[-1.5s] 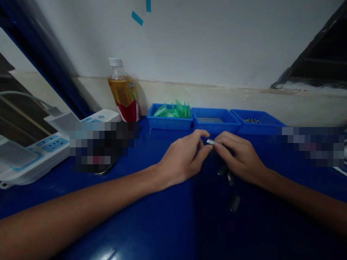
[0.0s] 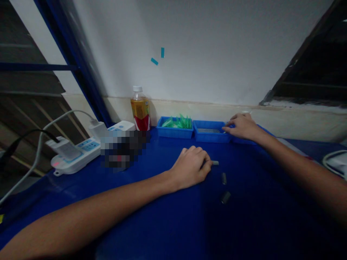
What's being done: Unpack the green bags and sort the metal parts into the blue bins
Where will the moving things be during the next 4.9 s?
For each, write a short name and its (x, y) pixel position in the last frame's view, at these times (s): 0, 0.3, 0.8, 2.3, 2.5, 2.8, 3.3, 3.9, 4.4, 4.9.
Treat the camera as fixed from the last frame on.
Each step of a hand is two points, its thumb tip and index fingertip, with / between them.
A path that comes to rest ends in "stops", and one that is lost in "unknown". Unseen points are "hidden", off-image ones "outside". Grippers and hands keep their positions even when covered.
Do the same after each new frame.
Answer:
small metal sleeve: (215, 163) (211, 162) (216, 161) (217, 161) (219, 161) (221, 128) hidden hidden hidden hidden
small metal sleeve: (226, 197) (226, 197) (226, 197) (226, 197) (226, 197) (226, 197) (222, 181) (220, 171) (219, 167) (222, 170)
left hand: (210, 163)/(207, 166) (210, 155)/(207, 162) (216, 167)/(217, 160) (215, 164)/(214, 163) (215, 162)/(212, 164) (236, 217)/(232, 191) (218, 181)/(220, 181) (218, 165)/(219, 167) (219, 169)/(221, 165) (219, 170)/(222, 168)
right hand: (222, 128)/(225, 130) (215, 172)/(213, 164) (222, 163)/(221, 170) (219, 166)/(219, 162) (223, 163)/(221, 162) (225, 129)/(225, 132) (223, 131)/(221, 135) (224, 176)/(224, 177) (228, 174)/(223, 175) (231, 170)/(228, 179)

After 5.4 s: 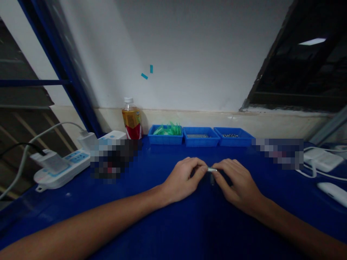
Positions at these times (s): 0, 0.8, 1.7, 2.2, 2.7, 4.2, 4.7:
small metal sleeve: (212, 170) (214, 155) hidden hidden hidden hidden hidden
small metal sleeve: (212, 180) (212, 180) (199, 166) (201, 164) (204, 153) hidden hidden
left hand: (207, 168)/(208, 172) (213, 185)/(216, 172) (197, 164)/(200, 161) (202, 166)/(203, 161) (202, 161)/(201, 169) (210, 163)/(209, 157) (224, 151)/(221, 151)
right hand: (214, 173)/(213, 173) (219, 159)/(217, 159) (204, 164)/(201, 156) (206, 166)/(204, 167) (207, 154)/(206, 154) (281, 240)/(267, 232) (236, 134)/(236, 141)

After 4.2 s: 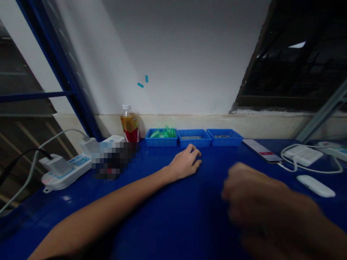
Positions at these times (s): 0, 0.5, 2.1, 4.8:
blue plastic bin: (224, 137) (224, 137) (241, 147) (232, 147)
bunch of small metal screws: (222, 136) (222, 136) (236, 151) hidden
left hand: (201, 161)/(200, 156) (214, 150)/(211, 150) (227, 140)/(225, 141) unknown
right hand: (231, 206)/(223, 202) (226, 134)/(227, 141) (240, 138)/(237, 136) (228, 145)/(232, 139)

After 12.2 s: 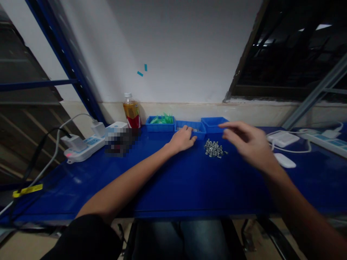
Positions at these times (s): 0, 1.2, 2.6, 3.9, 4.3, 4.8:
blue plastic bin: (191, 130) (175, 138) (183, 134) (184, 133) (175, 130) (166, 119)
bunch of metal sleeves: (190, 130) (175, 139) hidden (181, 151) stops
left hand: (196, 138)/(194, 132) (161, 126)/(165, 130) (186, 134)/(184, 129) (178, 133)/(183, 131) (164, 126)/(169, 125) (148, 112)/(152, 112)
right hand: (225, 133)/(221, 129) (185, 133)/(185, 129) unknown

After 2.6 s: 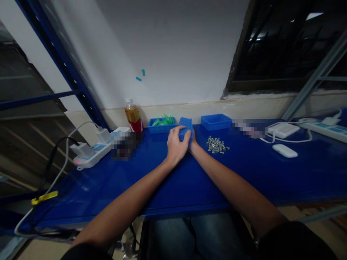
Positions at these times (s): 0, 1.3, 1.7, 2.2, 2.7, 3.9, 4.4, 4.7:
blue plastic bin: (185, 131) (186, 131) (177, 128) (168, 119) (184, 108) (188, 122) stops
left hand: (188, 132)/(186, 128) (180, 131)/(185, 129) (166, 126)/(171, 125) (149, 114)/(154, 113) unknown

